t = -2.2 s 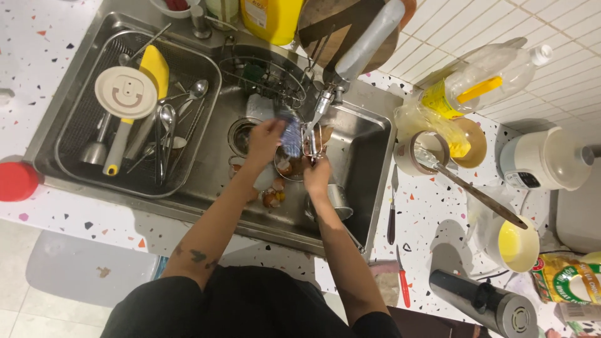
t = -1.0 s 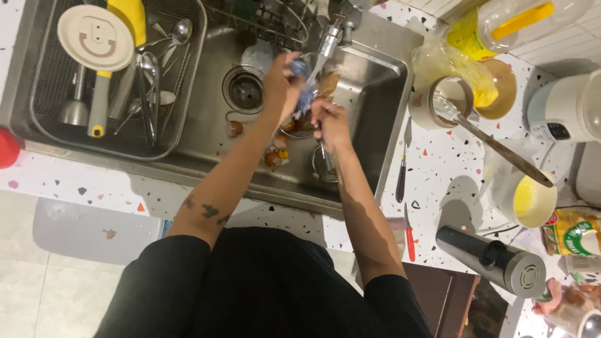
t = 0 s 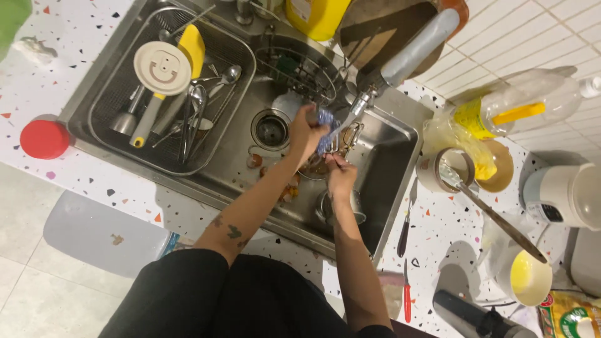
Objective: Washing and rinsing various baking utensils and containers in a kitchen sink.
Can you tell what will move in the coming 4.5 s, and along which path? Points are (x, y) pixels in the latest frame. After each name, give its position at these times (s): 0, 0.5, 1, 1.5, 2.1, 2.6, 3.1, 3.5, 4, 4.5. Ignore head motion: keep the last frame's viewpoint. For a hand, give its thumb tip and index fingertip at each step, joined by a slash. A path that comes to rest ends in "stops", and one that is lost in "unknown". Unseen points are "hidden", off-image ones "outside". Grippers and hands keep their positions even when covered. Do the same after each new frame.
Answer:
blue patterned dishcloth: (325, 129) (321, 146) (323, 139) (320, 148) (313, 145) (323, 145) (321, 136) (329, 126) (337, 152) (319, 143)
pair of metal mixer beaters: (343, 143) (331, 142) (335, 132) (335, 126) (322, 127) (339, 124) (335, 125) (333, 140) (361, 166) (351, 162)
left hand: (329, 131)/(319, 110) (324, 148)/(318, 120) (323, 132)/(319, 115) (320, 144)/(311, 123) (316, 139)/(307, 121) (321, 142)/(307, 124) (317, 126)/(308, 114) (330, 133)/(327, 105) (330, 138)/(347, 127) (316, 141)/(321, 120)
right hand: (330, 157)/(328, 155) (331, 157)/(328, 153) (337, 144)/(331, 148) (329, 146)/(330, 146) (321, 145)/(321, 150) (335, 145)/(332, 143) (329, 146)/(329, 146) (337, 159)/(336, 160) (350, 177)/(350, 174) (344, 174)/(345, 171)

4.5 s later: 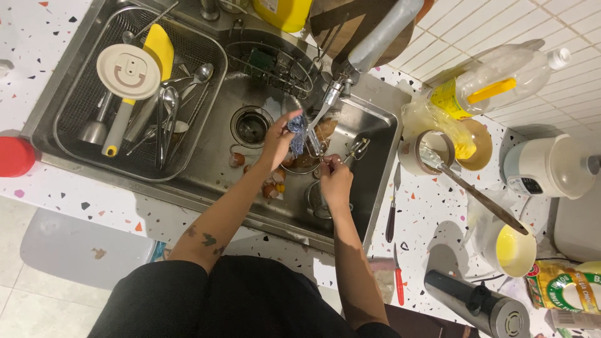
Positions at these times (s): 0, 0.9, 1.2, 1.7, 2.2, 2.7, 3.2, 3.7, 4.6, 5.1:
blue patterned dishcloth: (297, 134) (289, 139) (282, 187) stops
pair of metal mixer beaters: (331, 150) (312, 137) (293, 115) (281, 101) (177, 109) (183, 113) (183, 129) stops
round steel cup: (325, 198) (325, 198) (325, 198) (325, 198) (341, 164) (369, 133) (302, 143) (285, 146) (245, 112) (280, 121)
steel wool scrubber: (288, 71) (288, 71) (288, 71) (288, 71) (288, 71) (288, 71) (288, 71) (288, 71) (282, 56) (279, 131)
left hand: (294, 132)/(298, 110) (292, 127)/(293, 123) (293, 163)/(292, 151) (299, 114)/(292, 107) (177, 126)/(165, 115) (180, 132)/(153, 103) (292, 145)/(290, 119) (279, 169)/(289, 134) (234, 114)/(227, 101) (270, 143)/(263, 107)
right hand: (324, 163)/(326, 160) (318, 154)/(315, 154) (300, 129)/(294, 133) (316, 166)/(313, 147) (354, 170)/(358, 147) (368, 143)/(386, 131) (321, 147)/(323, 131) (334, 100)/(331, 96) (292, 66)/(299, 68) (281, 133)/(289, 120)

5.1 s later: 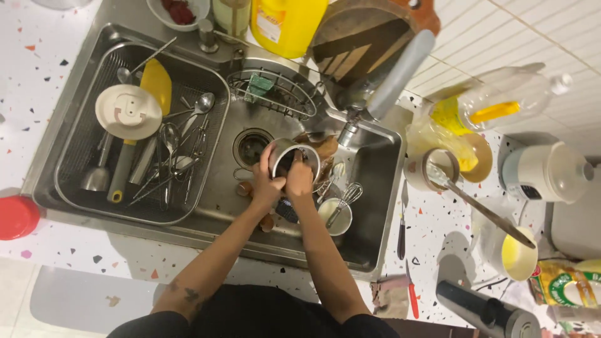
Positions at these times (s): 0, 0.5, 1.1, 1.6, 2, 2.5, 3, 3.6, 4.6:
round steel cup: (294, 161) (311, 183) (323, 186) (318, 194) (313, 195) (320, 184) (318, 182) (323, 190) (314, 200)
steel wool scrubber: (288, 163) (305, 180) (315, 197) (310, 195) (302, 195) (303, 193) (304, 191) hidden (305, 207)
left hand: (282, 179)/(273, 143) (289, 187)/(301, 153) (303, 190)/(318, 156) (318, 183)/(317, 160) (315, 179)/(311, 157) (312, 187)/(313, 161) (300, 197)/(315, 163) (299, 189)/(318, 163) (302, 190)/(313, 167)
right hand: (289, 164)/(297, 150) (297, 190)/(299, 181) (311, 205)/(305, 184) (307, 209)/(298, 190) (299, 222)/(286, 195) (293, 205)/(286, 195) (292, 203)/(285, 193) (287, 212)/(292, 186) (287, 220)/(289, 188)

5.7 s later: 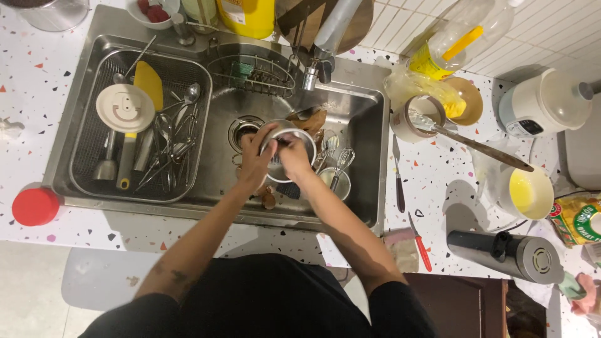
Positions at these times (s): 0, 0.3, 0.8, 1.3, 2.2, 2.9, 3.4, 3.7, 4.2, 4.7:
round steel cup: (287, 152) (283, 141) (286, 149) (293, 150) (291, 148) (256, 147) (233, 183) (228, 191) (227, 181) (227, 181)
round steel cup: (334, 184) (334, 184) (334, 184) (334, 184) (334, 184) (334, 184) (329, 186) (320, 185) (324, 164) (303, 154)
steel wool scrubber: (283, 145) (278, 137) (280, 143) (282, 149) (289, 139) (287, 176) (312, 191) (322, 197) (334, 189) (340, 169)
left hand: (277, 144)/(278, 131) (267, 130)/(268, 118) (281, 142)/(266, 122) (275, 148)/(269, 130) (280, 140)/(276, 119) (244, 142)/(234, 126) (217, 185)/(213, 175) (214, 195)/(208, 187) (300, 174)/(279, 146) (288, 166)/(287, 127)
right hand: (269, 158)/(265, 149) (278, 161)/(263, 146) (276, 158)/(267, 148) (283, 138)/(283, 131) (283, 160)/(271, 149) (303, 176)/(286, 167) (315, 201)/(318, 200) (331, 185)/(331, 187) (348, 175)/(340, 178) (350, 164)/(348, 160)

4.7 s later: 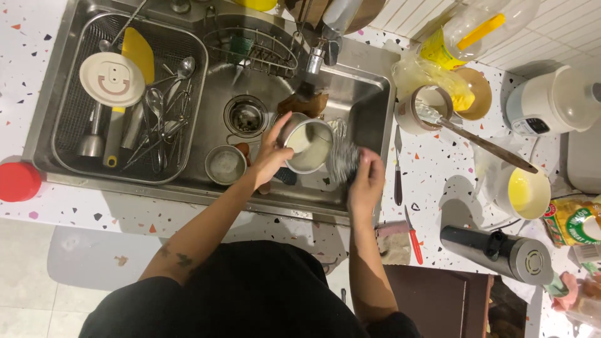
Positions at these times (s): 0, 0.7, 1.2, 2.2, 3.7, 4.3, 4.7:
round steel cup: (306, 144) (306, 153) (302, 146) (304, 122) (300, 142) (300, 155) (292, 145)
steel wool scrubber: (344, 161) (292, 146) (289, 158) hidden (288, 138) (285, 157) (281, 160)
left hand: (290, 154)/(290, 114) (288, 167)/(293, 124) (292, 153)/(297, 118) (290, 125)/(293, 97) (285, 128)/(281, 117) (296, 136)/(293, 127) (286, 140)/(280, 122)
right hand: (354, 157)/(352, 153) (291, 138)/(298, 131) (291, 161)/(283, 147) (283, 150)/(287, 134) (293, 137)/(298, 127) (291, 156)/(290, 148) (279, 173)/(270, 158)

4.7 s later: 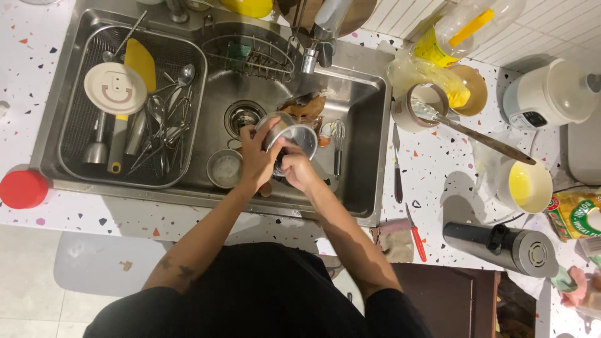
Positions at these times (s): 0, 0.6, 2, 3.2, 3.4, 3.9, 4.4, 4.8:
round steel cup: (288, 143) (295, 134) (270, 146) (288, 114) (302, 120) (297, 111) (302, 109) (292, 100)
steel wool scrubber: (280, 160) hidden (261, 154) (252, 44) stops
left hand: (283, 139)/(277, 121) (290, 137)/(289, 112) (265, 129)/(259, 121) (280, 99)/(277, 97) (291, 105)/(286, 99) (303, 120)/(294, 79) (288, 112)/(298, 93) (289, 103)/(274, 76)
right hand: (278, 173)/(269, 158) (276, 159)/(279, 148) (273, 163)/(273, 154) (294, 90)/(297, 81) (298, 114)/(289, 119) (319, 102)/(305, 103) (306, 110)/(303, 103) (291, 125)/(274, 108)

